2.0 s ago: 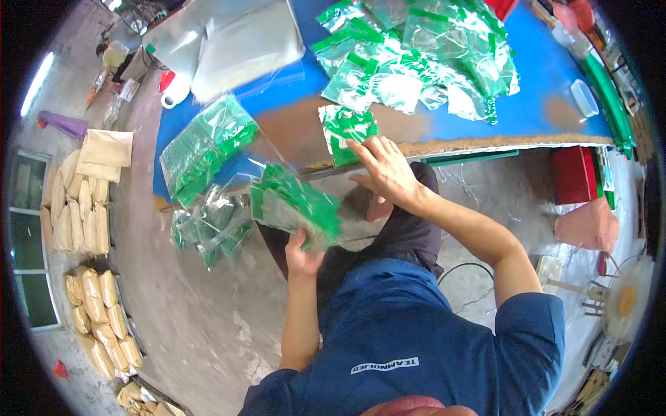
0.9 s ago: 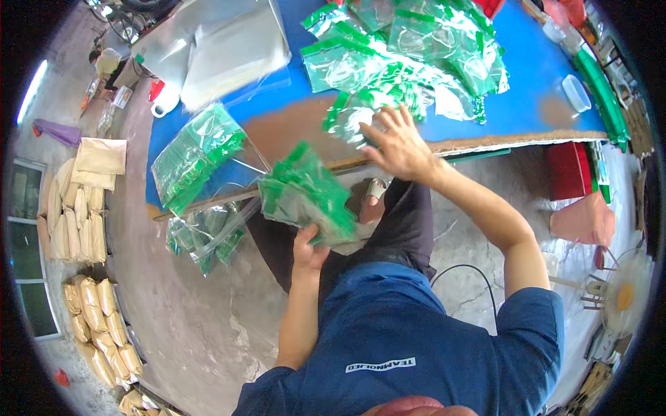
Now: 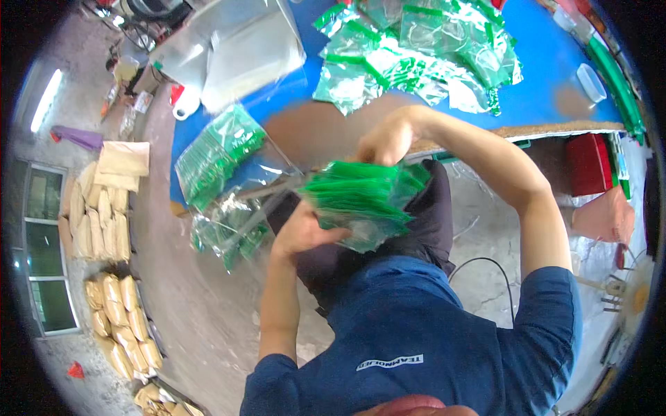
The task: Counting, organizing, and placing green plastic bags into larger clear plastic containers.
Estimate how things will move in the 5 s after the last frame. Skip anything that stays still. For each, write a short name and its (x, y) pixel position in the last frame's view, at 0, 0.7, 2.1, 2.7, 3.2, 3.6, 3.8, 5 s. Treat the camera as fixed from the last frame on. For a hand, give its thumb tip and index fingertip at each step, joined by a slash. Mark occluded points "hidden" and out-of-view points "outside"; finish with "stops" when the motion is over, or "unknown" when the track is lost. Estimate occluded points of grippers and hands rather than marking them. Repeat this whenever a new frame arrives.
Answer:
stack of green-topped plastic bags: (359, 202) (329, 191) (315, 184) (326, 182) (316, 194) (378, 193) (339, 186) (307, 182)
small green-topped plastic bag: hidden hidden (387, 96) (387, 96) (393, 143) hidden hidden hidden
left hand: (345, 239)/(345, 195) (331, 239)/(323, 206) (319, 208)/(328, 192) (325, 206)/(339, 187) (316, 225)/(322, 198) (360, 228)/(362, 188) (330, 222)/(340, 193) (308, 209)/(322, 188)
right hand: (376, 178)/(362, 174) (323, 126)/(324, 118) (389, 154)/(362, 138) (369, 152)/(352, 146) (413, 150)/(405, 138) (407, 151)/(405, 142) (433, 120)/(451, 102) (375, 137)/(369, 123)

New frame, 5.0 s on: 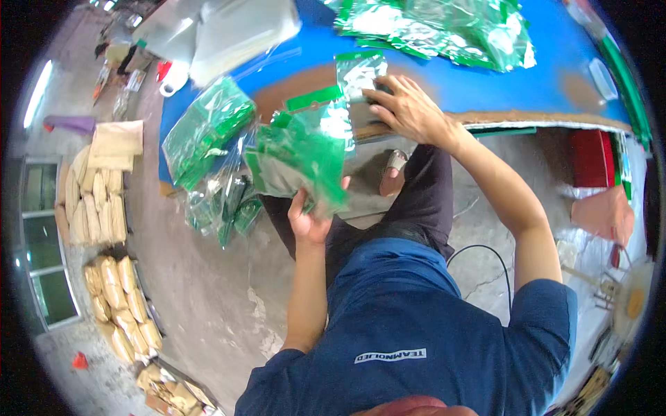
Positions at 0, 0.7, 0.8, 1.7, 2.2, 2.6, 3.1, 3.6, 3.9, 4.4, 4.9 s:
stack of green-topped plastic bags: (299, 158) (307, 163) (291, 150) (309, 80) (314, 82) (322, 86) (319, 85) (309, 95) (301, 128) (329, 147) (327, 176)
left hand: (300, 187)/(315, 164) (315, 184)/(315, 165) (318, 172)/(306, 150) (323, 111)/(281, 69) (326, 110)/(279, 68) (333, 107)/(285, 63) (340, 122)/(319, 82) (336, 133)/(318, 94) (313, 166)/(314, 123) (285, 165)/(294, 127) (287, 161)/(293, 159)
right hand: (373, 111)/(367, 95) (333, 149)/(346, 96) (329, 159)/(342, 86) (332, 116)/(334, 57) (333, 119)/(333, 57) (338, 119)/(337, 54) (340, 125)/(340, 69) (341, 132)/(346, 87) (347, 102)/(315, 166) (345, 161)/(351, 110) (341, 199)/(334, 129)

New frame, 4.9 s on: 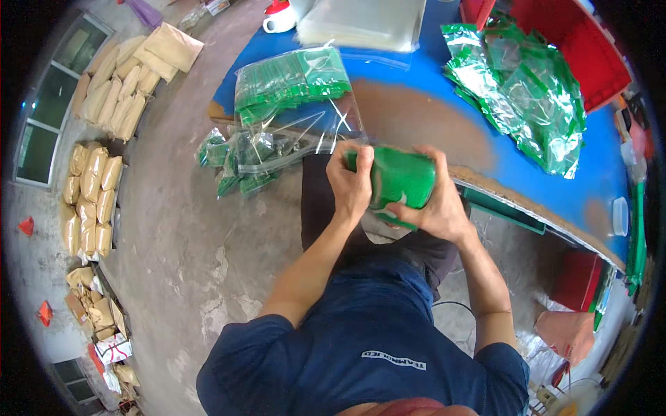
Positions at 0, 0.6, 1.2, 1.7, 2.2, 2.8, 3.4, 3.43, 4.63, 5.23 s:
stack of green-topped plastic bags: (393, 180) (436, 118) (344, 149) (356, 142) (342, 93) (331, 99) (374, 102) (374, 102) hidden hidden
large clear bag of green packets: (295, 94) (295, 94) (318, 79) (316, 80) (336, 94) (313, 106) (362, 102) (361, 101) (378, 114) (372, 108)
left hand: (369, 150)/(367, 151) (273, 138)/(278, 110) (303, 87)/(300, 82) (325, 94)/(318, 89) (333, 80)/(329, 76) (282, 75)/(292, 69) (314, 71)/(331, 68) (317, 70)/(335, 68) (388, 119)/(398, 91) (343, 190)/(320, 167)
right hand: (395, 205)/(420, 147) (431, 139)/(475, 110) (365, 135)/(357, 116) (363, 128)/(360, 126) (335, 84)/(355, 85) (339, 79)/(372, 92) (376, 93)/(404, 81) (378, 94)/(406, 83) (373, 155)/(378, 148) (350, 143)/(352, 140)

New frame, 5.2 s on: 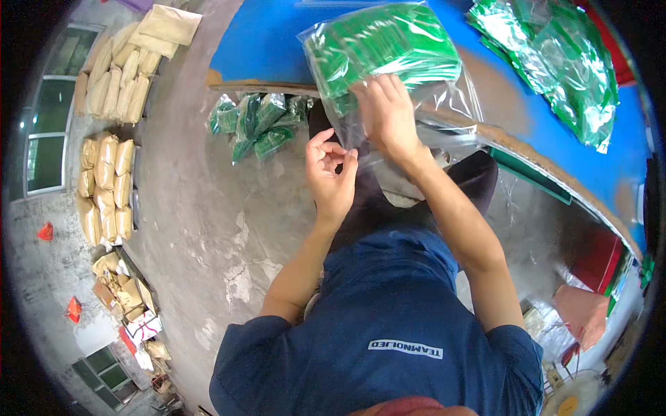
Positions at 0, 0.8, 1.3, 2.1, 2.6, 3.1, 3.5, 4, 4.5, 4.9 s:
large clear bag of green packets: (383, 60) (377, 61) (374, 63) (397, 67) (417, 69) (417, 71) (414, 68) (405, 4) (409, 36) (406, 25)
left hand: (356, 153)/(329, 129) (339, 167)/(323, 160) (336, 166)/(325, 159) (360, 57)/(327, 22) (440, 98)/(450, 63) (304, 110)/(315, 97) (328, 124)/(332, 118) outside outside outside
right hand: (360, 100)/(362, 96) (382, 107)/(378, 94) (373, 146)/(367, 135) (564, 215)/(557, 216) (529, 147)/(531, 140) (479, 151)/(475, 133) (487, 142)/(490, 133) outside (516, 11)/(512, 14) outside

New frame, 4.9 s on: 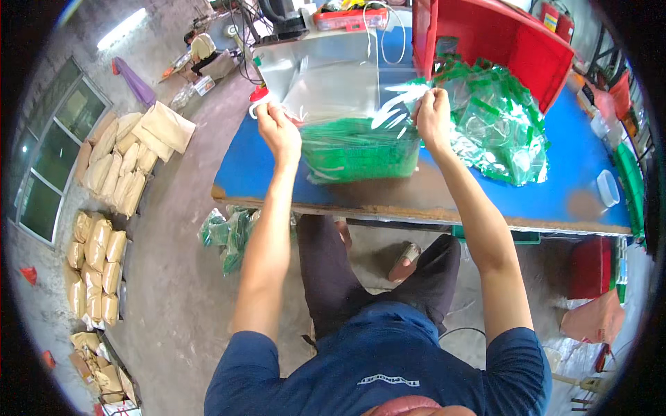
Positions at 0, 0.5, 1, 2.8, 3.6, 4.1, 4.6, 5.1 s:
large clear bag of green packets: (359, 146) (360, 189) (362, 191) hidden (279, 262) stops
thin stack of green-topped plastic bags: hidden hidden hidden hidden hidden hidden (369, 222) (342, 208)
left hand: (275, 103)/(285, 110) (287, 183)/(291, 197) (303, 167)/(286, 158) (251, 248)/(263, 250) (337, 239)/(344, 235) (357, 253)/(363, 251) (343, 227)/(357, 226) (339, 225)/(339, 221)
right hand: (425, 90)/(423, 96) (420, 184)/(419, 198) (415, 167)/(430, 154) (495, 113)/(518, 99) (471, 112)/(489, 96) (396, 206)/(392, 172) (392, 239)/(377, 230) (374, 208)/(364, 192)

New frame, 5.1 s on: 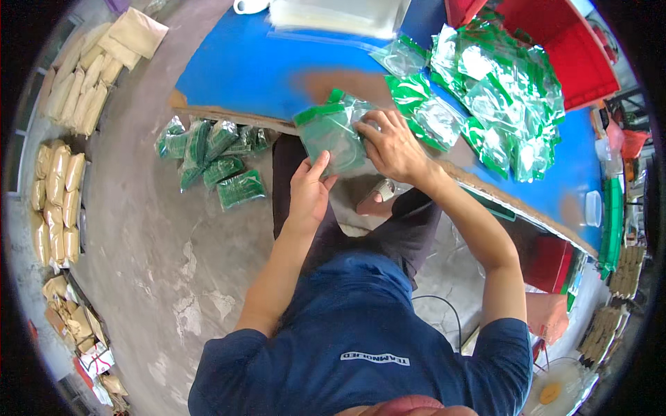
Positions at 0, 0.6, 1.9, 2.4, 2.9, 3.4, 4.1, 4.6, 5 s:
thin stack of green-topped plastic bags: (331, 135) (319, 134) (317, 127) (333, 141) (356, 161) (357, 154) (346, 134) (374, 176) (342, 147)
small green-topped plastic bag: (401, 55) (401, 55) (347, 65) (349, 119) hidden hidden hidden hidden hidden
small green-topped plastic bag: hidden hidden hidden (481, 142) (424, 157) (424, 154) (421, 151) (376, 157) hidden
small green-topped plastic bag: hidden hidden hidden hidden (443, 106) (443, 106) (443, 106) (443, 106) (427, 138)
left hand: (323, 155)/(323, 149) (329, 157)/(324, 148) (318, 151)/(311, 135) (335, 163)/(333, 148) (347, 181)/(350, 165) (343, 155)/(350, 151) (352, 156)/(349, 143) (364, 197)/(368, 176) (338, 169)/(341, 157)
right hand: (370, 143)/(362, 121) (367, 150)/(374, 115) (352, 77)/(351, 67) (363, 133)/(362, 124) (422, 179)/(436, 150) (426, 166)/(418, 149) (439, 148)/(429, 136) (375, 136)/(377, 129) (438, 156)/(440, 139)

